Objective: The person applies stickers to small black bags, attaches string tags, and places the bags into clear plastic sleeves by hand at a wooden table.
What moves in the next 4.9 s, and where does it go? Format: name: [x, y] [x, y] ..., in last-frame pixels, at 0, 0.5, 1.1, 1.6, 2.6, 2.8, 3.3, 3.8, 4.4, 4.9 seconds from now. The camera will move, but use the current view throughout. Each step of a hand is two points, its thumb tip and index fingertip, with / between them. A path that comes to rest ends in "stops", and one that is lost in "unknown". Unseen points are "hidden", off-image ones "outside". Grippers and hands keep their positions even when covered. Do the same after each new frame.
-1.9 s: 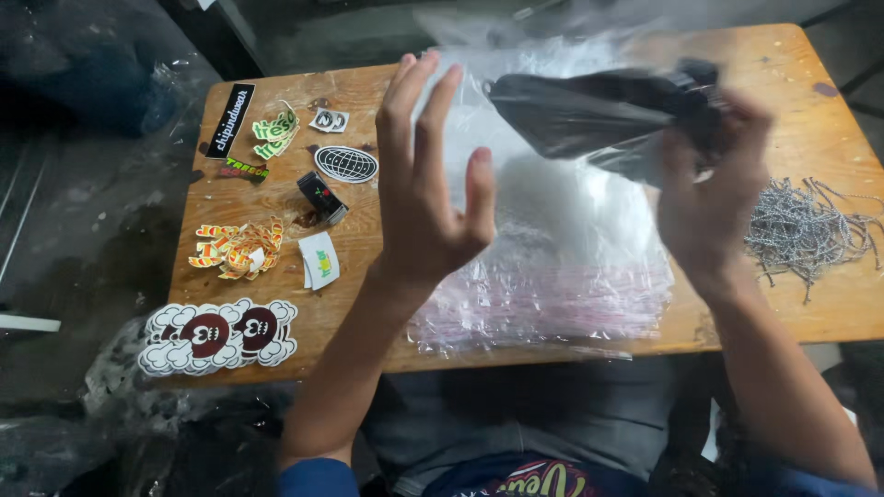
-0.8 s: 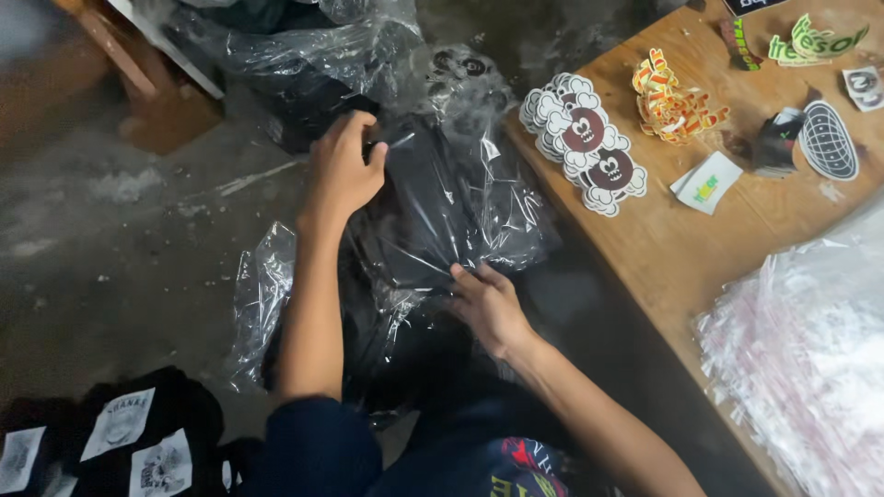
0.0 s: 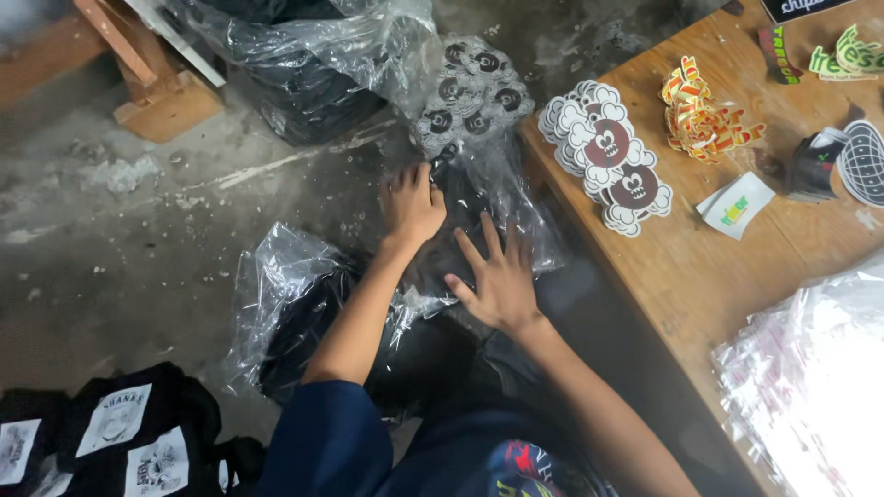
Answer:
left hand: [433, 189]/[429, 174] [435, 192]/[431, 171] [522, 158]/[528, 153] outside outside outside outside outside outside outside
right hand: [447, 277]/[458, 232] [453, 275]/[462, 230] [528, 319]/[547, 283] outside outside outside outside outside outside outside

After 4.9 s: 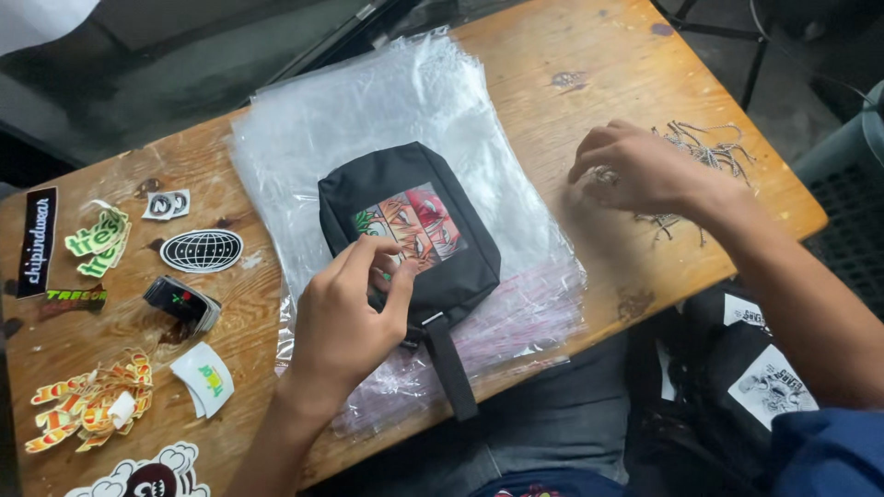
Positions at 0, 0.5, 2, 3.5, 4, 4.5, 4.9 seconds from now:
skull and crossbones tag: outside outside outside [381, 245] [391, 251] [379, 251] [376, 255]
thin tag string: hidden [399, 350] outside [396, 229] [408, 234] [407, 243] [414, 234]
left hand: [412, 265]/[397, 255] [386, 354]/[391, 348] outside [383, 252]/[386, 233] [396, 258]/[400, 241] stops
right hand: [585, 192]/[573, 183] [586, 103]/[602, 92] outside/[63, 474] [414, 234]/[411, 247] [412, 239]/[419, 258] [418, 237]/[408, 236] [420, 241]/[410, 229]

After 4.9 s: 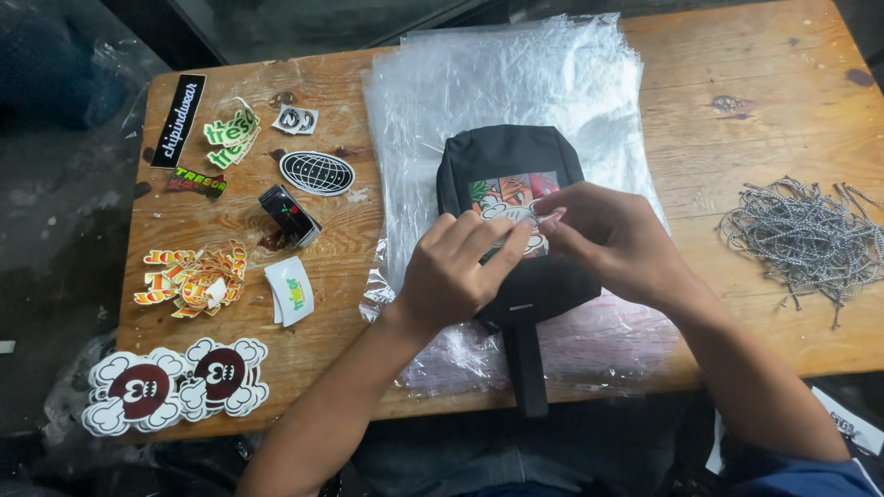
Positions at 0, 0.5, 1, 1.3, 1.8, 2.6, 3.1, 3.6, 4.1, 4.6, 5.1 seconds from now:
black pouch with anime print: [517, 221] [517, 221] [517, 220] [513, 219] [517, 192] stops
skull and crossbones tag: [514, 228] [523, 240] [548, 258] [559, 255] [535, 222] [527, 236] stops
thin tag string: [539, 218] [583, 198] hidden hidden hidden [520, 245] [519, 223] [518, 222] [516, 227] [521, 248] [522, 235]
left hand: [519, 237]/[529, 227] [523, 246]/[535, 237] [522, 349]/[552, 312] [490, 247]/[474, 269] [512, 249]/[518, 250] [492, 209]/[489, 229] [516, 223]/[514, 221] [514, 229]/[516, 225] [514, 233]/[514, 230] [515, 241]/[518, 228] [516, 242]/[527, 225]
right hand: [545, 228]/[536, 212] [614, 169]/[608, 163] [562, 263]/[554, 258] [556, 269]/[550, 249] [536, 257]/[537, 238] [551, 249]/[533, 233] [537, 206]/[523, 196] [525, 223]/[519, 213] [521, 233]/[513, 224] [536, 256]/[525, 256] [521, 236]/[515, 228]

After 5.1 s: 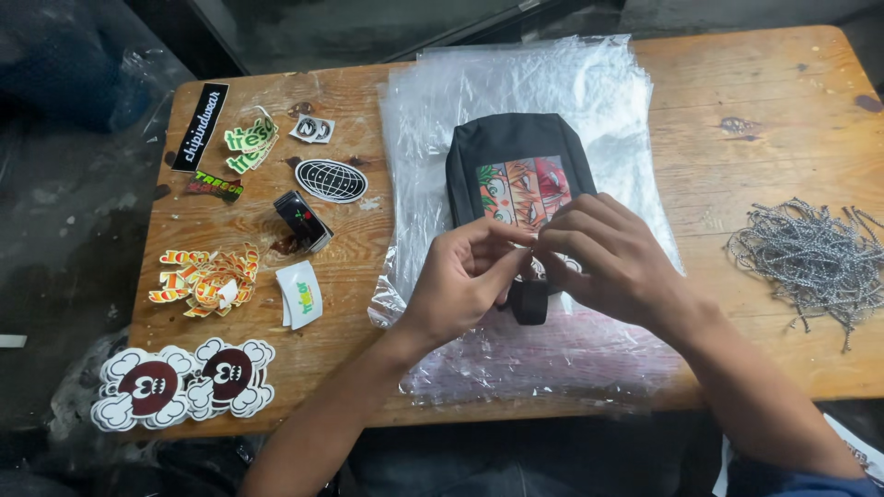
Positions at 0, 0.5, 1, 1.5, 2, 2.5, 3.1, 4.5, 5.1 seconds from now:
thin tag string: [533, 248] [532, 267] [537, 264] [528, 252] [524, 267] [527, 263] [535, 264] [529, 299] [537, 316]
left hand: [527, 256]/[538, 239] [517, 256]/[525, 263] [531, 256]/[535, 252] [522, 247]/[525, 250] [528, 253]/[524, 254] [523, 255]/[534, 262] [529, 249]/[531, 254] [487, 230]/[492, 235] [508, 227]/[450, 188]
right hand: [532, 249]/[527, 242] [547, 256]/[551, 255] [538, 246]/[535, 258] [531, 254]/[526, 242] [529, 261]/[533, 271] [527, 255]/[527, 249] [546, 247]/[541, 238] [538, 234]/[518, 227] [561, 258]/[610, 218]

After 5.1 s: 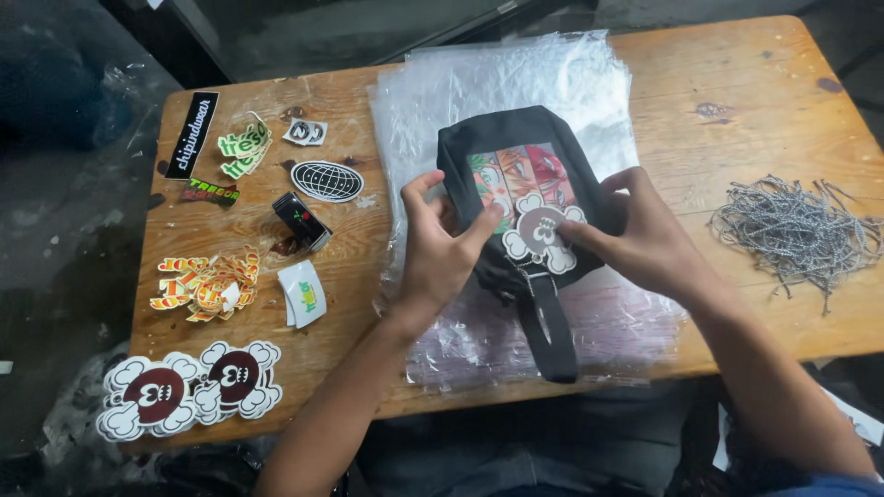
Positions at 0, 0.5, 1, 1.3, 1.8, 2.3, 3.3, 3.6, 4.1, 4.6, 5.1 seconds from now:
black pouch with anime print: [522, 200] [572, 204] [670, 295] [669, 308] [697, 361] [648, 311] [568, 158] [562, 162] [554, 155] [578, 170] [562, 170]
skull and crossbones tag: [544, 231] [613, 227] [705, 302] [699, 322] [753, 388] [665, 320] [566, 159] [561, 155] [543, 153] [568, 170] [551, 189]
thin tag string: [536, 295] [584, 286] [704, 356] [691, 380] [778, 468] [675, 381] hidden hidden [555, 194] hidden hidden
clear plastic sleeve: [518, 210] [518, 210] [518, 210] [516, 209] [519, 213] [527, 217] [545, 221] [537, 212] stops
left hand: [503, 208]/[445, 176] [590, 232]/[543, 232] [509, 295]/[501, 272] [522, 316]/[513, 290] [538, 254]/[532, 262] [580, 261]/[566, 271] [593, 312]/[573, 256] [456, 326]/[466, 275] [451, 315]/[449, 294] [447, 322]/[452, 312] [481, 388]/[456, 324]
right hand: [555, 237]/[598, 198] [612, 261]/[642, 206] [708, 352]/[719, 310] [701, 398]/[701, 352] [800, 408]/[780, 362] [723, 349]/[695, 316] [600, 205]/[592, 201] [590, 200]/[587, 204] [606, 179]/[619, 191] [593, 259]/[607, 240] [675, 379]/[666, 373]

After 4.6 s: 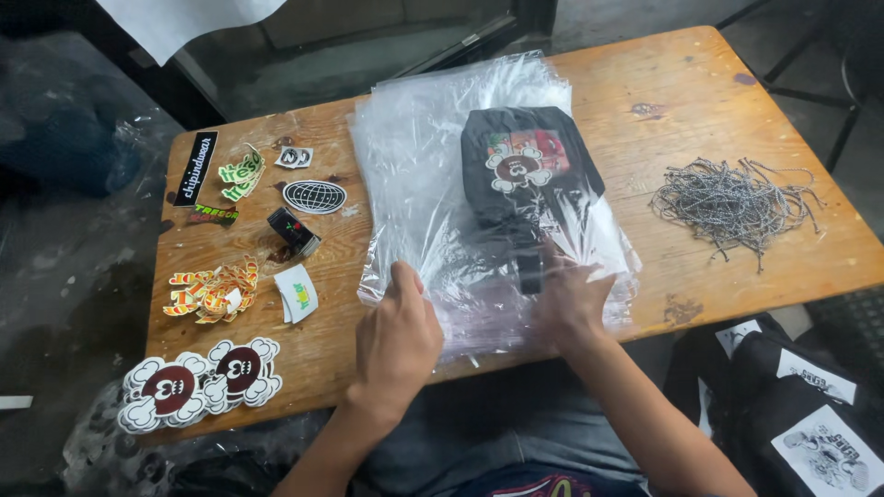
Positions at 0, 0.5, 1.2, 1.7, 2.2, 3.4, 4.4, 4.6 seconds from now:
skull and crossbones tag: [518, 168] [509, 190] stops
white sticker with green logo: [296, 293] [296, 293] [296, 293] [283, 295] [285, 293] [538, 239] [533, 149] [533, 149]
left hand: [416, 299]/[420, 290] [448, 353]/[423, 299] [475, 247]/[458, 204] [443, 396]/[437, 398] [446, 389]/[447, 389] [522, 239]/[520, 229] [415, 324]/[440, 297] [436, 330]/[434, 310]
right hand: [541, 238]/[554, 223] [606, 324]/[601, 323] [504, 223]/[508, 181] [297, 322]/[298, 316] [302, 310]/[311, 315] [531, 299]/[521, 259] [532, 328]/[563, 272] [596, 346]/[599, 318]

